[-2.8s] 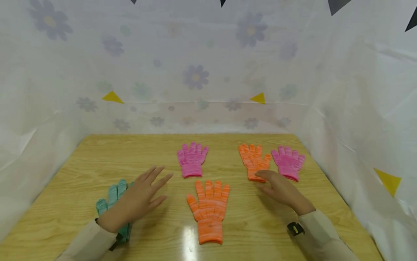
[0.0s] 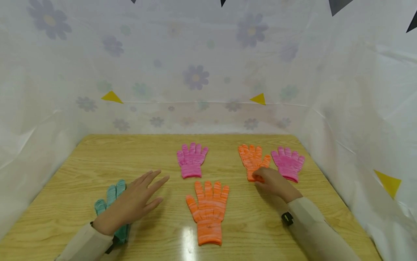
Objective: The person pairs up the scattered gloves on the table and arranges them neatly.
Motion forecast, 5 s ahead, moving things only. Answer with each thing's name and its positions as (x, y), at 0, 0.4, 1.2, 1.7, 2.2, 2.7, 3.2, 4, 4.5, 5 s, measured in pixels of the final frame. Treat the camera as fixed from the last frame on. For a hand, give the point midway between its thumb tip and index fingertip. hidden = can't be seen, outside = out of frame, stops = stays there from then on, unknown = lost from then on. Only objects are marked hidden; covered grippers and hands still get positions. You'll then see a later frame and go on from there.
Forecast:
orange knit glove: (254, 161) (254, 161) (251, 160) (249, 158) (247, 165) (227, 175) (214, 183) (206, 192) (206, 197) (206, 199)
right hand: (255, 180) (254, 179) (256, 176) (258, 169) (256, 165) (238, 173) (225, 185) (215, 203) (212, 212) (213, 214)

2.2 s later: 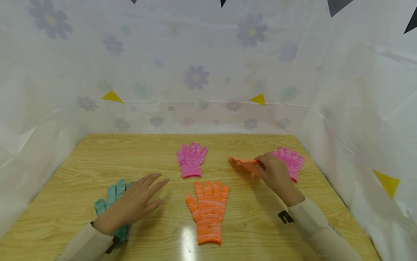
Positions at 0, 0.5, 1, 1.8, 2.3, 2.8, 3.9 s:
orange knit glove: (247, 165) (227, 174) (214, 182) (206, 192) (206, 196) (205, 199) (207, 209)
right hand: (255, 165) (238, 173) (225, 185) (215, 202) (212, 212) (212, 213) (214, 184)

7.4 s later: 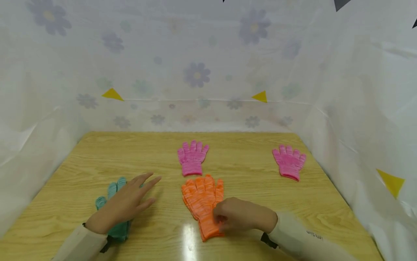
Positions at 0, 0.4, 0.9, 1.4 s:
right hand: (221, 226) (217, 239) (214, 235) (242, 197)

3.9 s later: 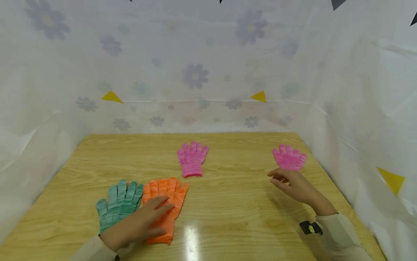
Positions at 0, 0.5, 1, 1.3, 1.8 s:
left hand: (173, 218) (172, 219) (172, 214) (176, 198) (193, 172)

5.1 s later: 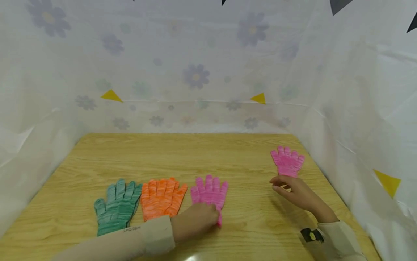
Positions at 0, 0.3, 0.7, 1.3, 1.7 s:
left hand: (216, 222) (216, 220) (217, 221) (217, 213) (201, 196)
right hand: (273, 185) (273, 186) (273, 186) (275, 183) (285, 174)

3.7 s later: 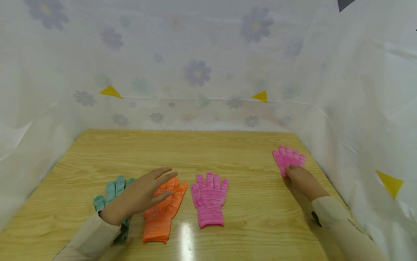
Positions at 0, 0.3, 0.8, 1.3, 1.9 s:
pink knit glove: (289, 159) (289, 159) (288, 160) (285, 160) (275, 160)
right hand: (291, 177) (286, 174) (290, 176) (284, 175) (280, 169)

